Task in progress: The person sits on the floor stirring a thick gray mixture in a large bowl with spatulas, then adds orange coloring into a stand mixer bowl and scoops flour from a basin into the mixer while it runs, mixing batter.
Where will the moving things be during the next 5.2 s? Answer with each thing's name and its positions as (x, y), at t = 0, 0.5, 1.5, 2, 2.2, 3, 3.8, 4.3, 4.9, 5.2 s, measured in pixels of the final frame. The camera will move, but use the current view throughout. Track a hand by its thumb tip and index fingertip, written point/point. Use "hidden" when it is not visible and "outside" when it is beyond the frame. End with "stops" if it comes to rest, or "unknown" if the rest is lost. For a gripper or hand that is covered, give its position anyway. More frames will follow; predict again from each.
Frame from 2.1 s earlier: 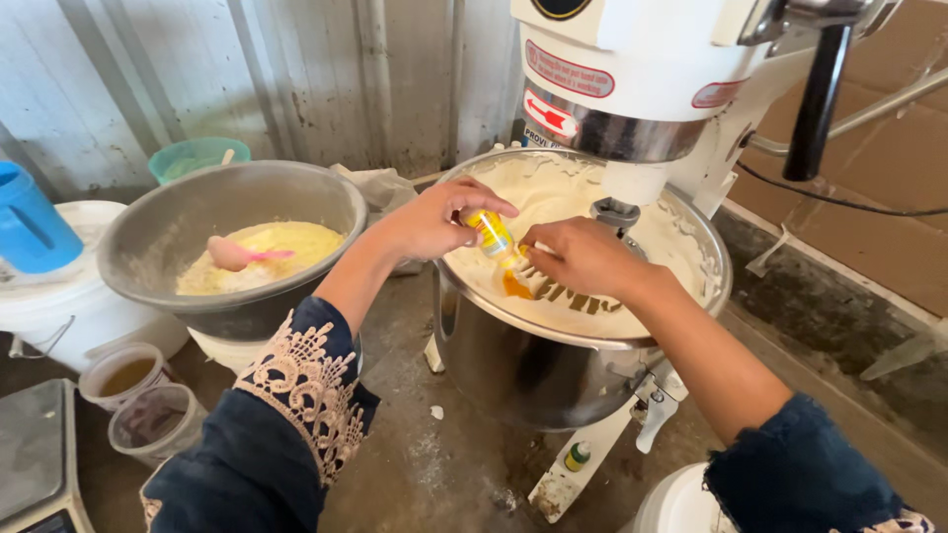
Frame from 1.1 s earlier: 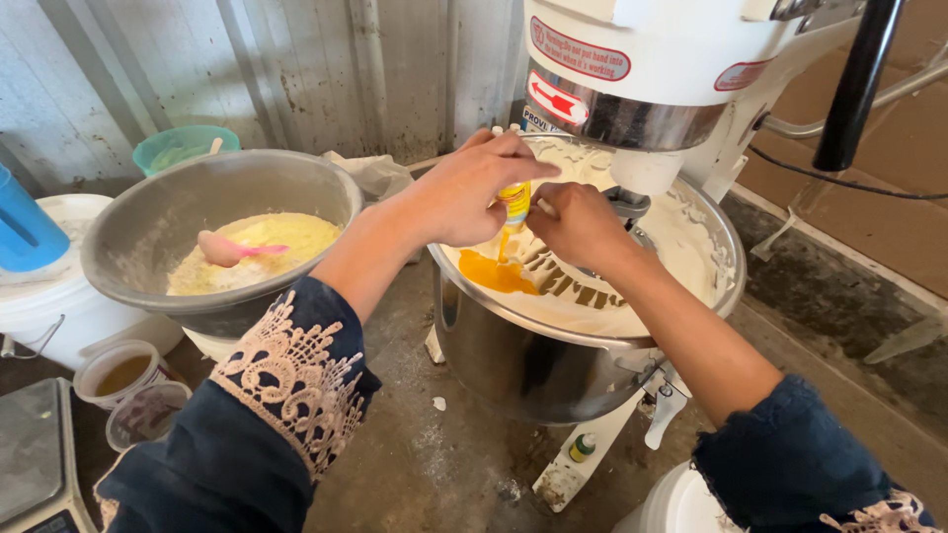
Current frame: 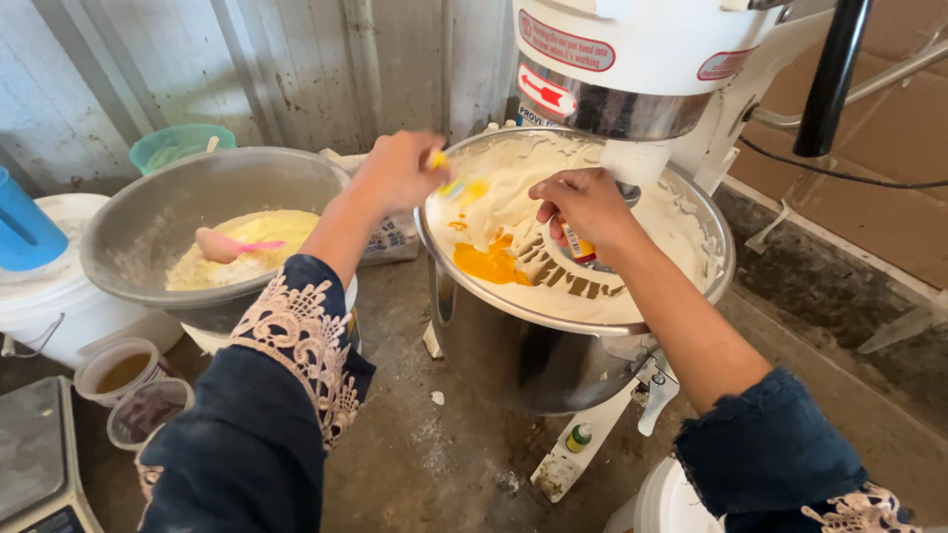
small yellow coloring bottle: (441, 169) (450, 173) (452, 150) (437, 177) (438, 183) (429, 183) (450, 166) (435, 185) (452, 165) (432, 188)
left hand: (448, 181)/(431, 163) (459, 176)/(440, 156) (455, 166)/(446, 131) (448, 189)/(431, 168) (445, 189)/(431, 167) (424, 195)/(432, 168) (452, 196)/(436, 168) (455, 186)/(440, 163) (449, 187)/(433, 170) (452, 181)/(426, 170)

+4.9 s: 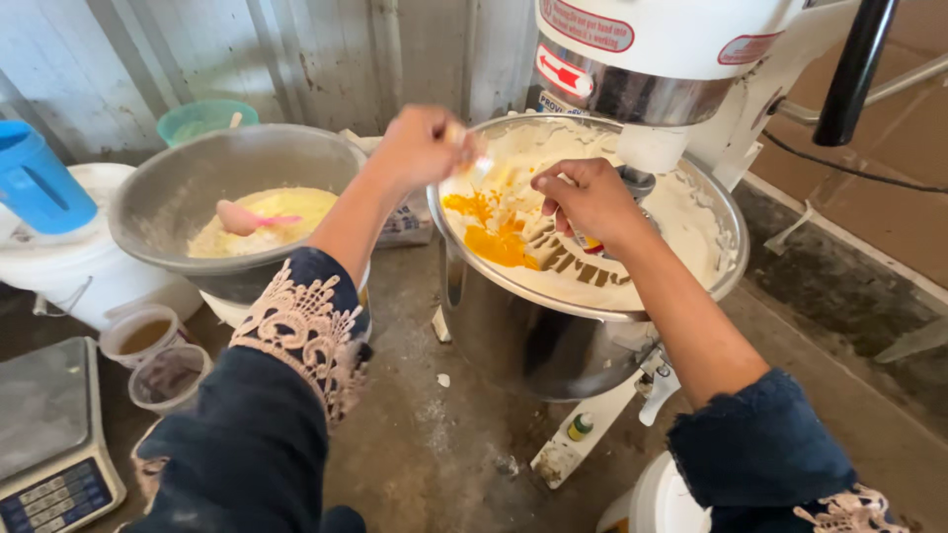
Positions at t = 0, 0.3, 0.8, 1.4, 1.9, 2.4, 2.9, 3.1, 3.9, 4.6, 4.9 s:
small yellow coloring bottle: (468, 150) (447, 172) (408, 177) outside hidden hidden hidden hidden hidden hidden hidden
small red coloring bottle with orange label: (588, 240) (585, 241) (530, 208) outside outside outside (270, 376) (262, 370) (474, 193) (524, 183) (526, 169)
small white bottle cap: hidden hidden hidden outside outside outside (246, 344) (243, 337) (525, 163) (560, 189) (568, 186)
left hand: (464, 172)/(449, 154) (468, 165)/(442, 153) (392, 153)/(402, 170) outside unknown
right hand: (540, 183)/(537, 195) (540, 185)/(534, 194) (504, 145)/(487, 155) outside outside outside (217, 339)/(206, 353) (219, 329)/(203, 344) (501, 158)/(513, 181) (559, 162)/(561, 206) (554, 190)/(572, 172)

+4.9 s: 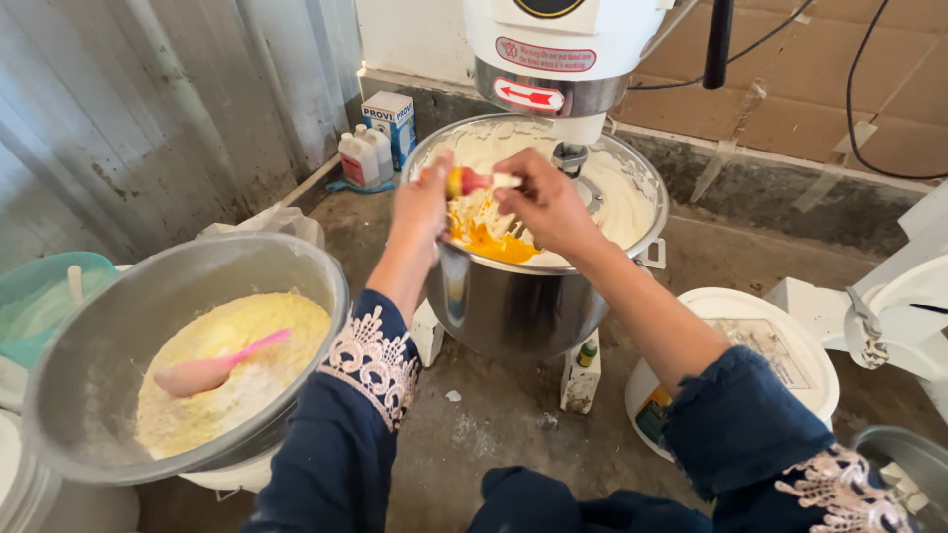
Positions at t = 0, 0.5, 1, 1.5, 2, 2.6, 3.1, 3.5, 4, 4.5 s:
small red coloring bottle with orange label: (459, 182) (436, 162) (455, 163) (446, 160) (438, 151) (432, 146) (423, 162) (452, 195) (428, 189) (447, 204)
small white bottle cap: (507, 181) (546, 178) (545, 176) (535, 179) (529, 182) (525, 182) (523, 183) (509, 186) (518, 183) (501, 195)
left hand: (451, 146)/(455, 184) (455, 145)/(433, 162) (469, 151)/(458, 166) (459, 147)/(447, 162) (451, 137)/(435, 148) (444, 129)/(428, 142) (427, 124)/(414, 154) (444, 162)/(455, 196) (442, 162)/(422, 185) (441, 172)/(457, 203)
right hand: (499, 188)/(502, 168) (529, 176)/(538, 162) (527, 175)/(538, 164) (516, 178)/(529, 167) (510, 178)/(523, 165) (506, 179)/(519, 166) (503, 180)/(510, 163) (495, 187)/(489, 164) (501, 179)/(498, 159) (489, 197)/(482, 174)

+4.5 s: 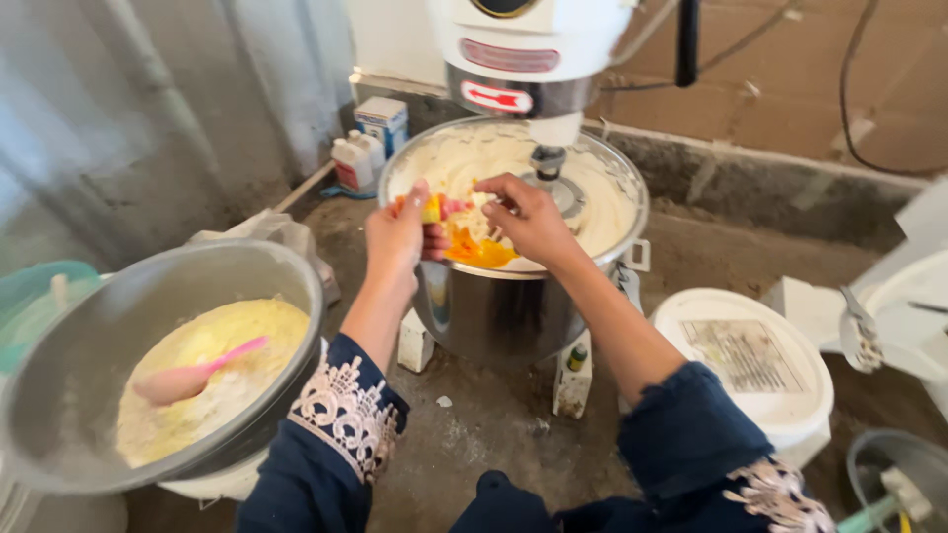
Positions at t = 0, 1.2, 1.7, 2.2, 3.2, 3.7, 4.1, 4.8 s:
small red coloring bottle with orange label: (430, 209) outside outside outside hidden hidden hidden hidden
small white bottle cap: (483, 198) outside outside outside hidden hidden hidden hidden
pink plastic scoop spoon: (193, 376) (193, 376) (193, 376) (193, 376) (193, 376) (193, 376) (193, 376) (505, 413)
gray basin of flour: (163, 369) (163, 369) (163, 369) (235, 341) (344, 428) stops
white plastic bucket with yellow label: (215, 483) (215, 483) (215, 483) (250, 474) outside stops
left hand: (423, 176)/(441, 207) outside outside outside (127, 338)/(131, 338) (241, 387)/(270, 397) (325, 452)/(339, 453) (246, 337)/(298, 343)
right hand: (471, 201)/(464, 178) outside outside (346, 358)/(329, 394) outside/(653, 3) unknown

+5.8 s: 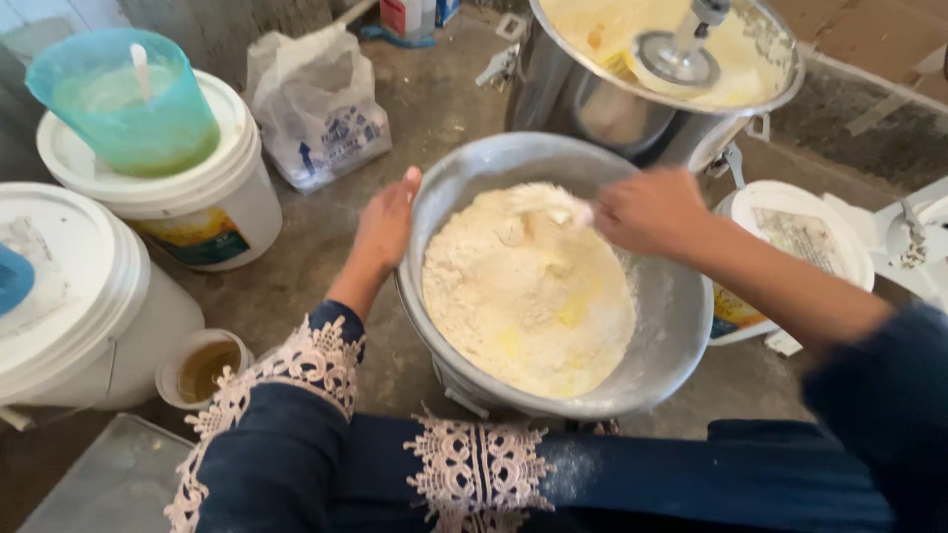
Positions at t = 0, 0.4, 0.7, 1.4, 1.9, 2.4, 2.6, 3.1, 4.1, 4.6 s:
pink plastic scoop spoon: (570, 213) (538, 269) (536, 261) (587, 235) (553, 306) (556, 203) (624, 119) (752, 26) (625, 159) (558, 230)
gray basin of flour: (554, 277) (547, 264) (547, 264) (548, 272) (552, 280) (538, 294) (538, 294) (538, 294) (546, 282) (558, 286)
left hand: (415, 169)/(418, 185) (537, 318)/(539, 251) (382, 402)/(372, 372) (430, 159)/(405, 148) (415, 168)/(412, 163) (339, 138)/(352, 148) (360, 147)/(349, 138) (402, 160)/(393, 166) (416, 179)/(398, 179) (424, 181)/(412, 188)
right hand: (601, 217)/(621, 223) (562, 262)/(573, 257) (565, 261)/(576, 255) (615, 233)/(631, 229) (553, 295)/(564, 313) (622, 210)/(619, 240) (696, 138)/(683, 169) (776, 64)/(786, 71) (624, 336)/(642, 338) (589, 227)/(602, 227)

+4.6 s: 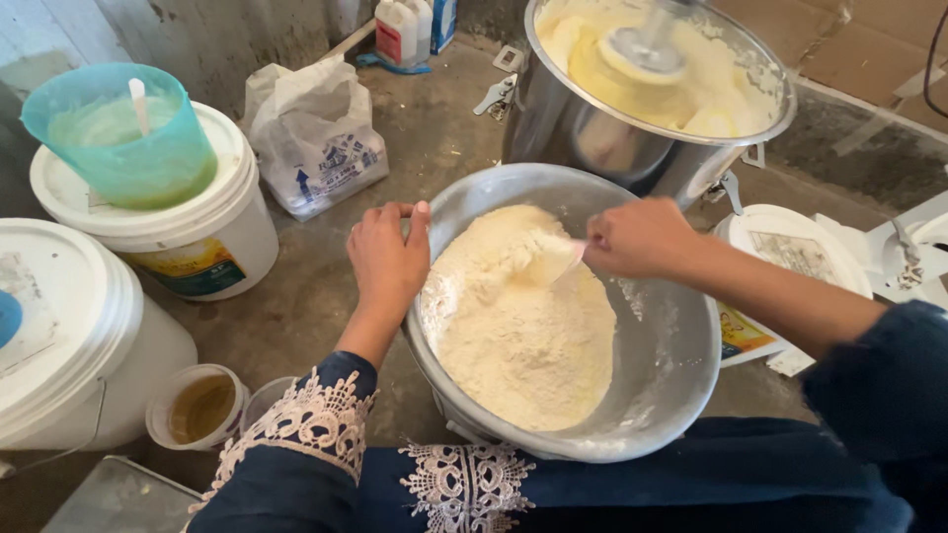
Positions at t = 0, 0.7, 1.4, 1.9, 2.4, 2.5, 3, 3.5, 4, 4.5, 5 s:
pink plastic scoop spoon: (560, 258) (532, 298) (511, 257) (502, 270) (609, 156) (665, 121) (677, 76) (575, 266) (522, 310) (515, 258) (509, 250)
gray basin of flour: (560, 312) (560, 315) (540, 319) (534, 320) (533, 313) (534, 311) (539, 315) (546, 325) (555, 319) (541, 317) (535, 317)
left hand: (423, 208)/(411, 215) (415, 204)/(410, 218) (403, 201)/(400, 228) (408, 208)/(403, 220) (408, 223)/(401, 212) (407, 227)/(400, 216) (410, 229)/(404, 218) (420, 217)/(416, 219) (431, 209)/(427, 206) (419, 217)/(416, 215) (413, 218)/(405, 213)
right hand: (589, 252)/(602, 252) (536, 290)/(542, 301) (569, 272)/(561, 281) (560, 279)/(554, 291) (678, 184)/(660, 191) (736, 157)/(717, 157) (722, 106)/(723, 91) (627, 270)/(620, 253) (533, 298)/(528, 311) (581, 267)/(565, 271) (573, 261)/(559, 266)

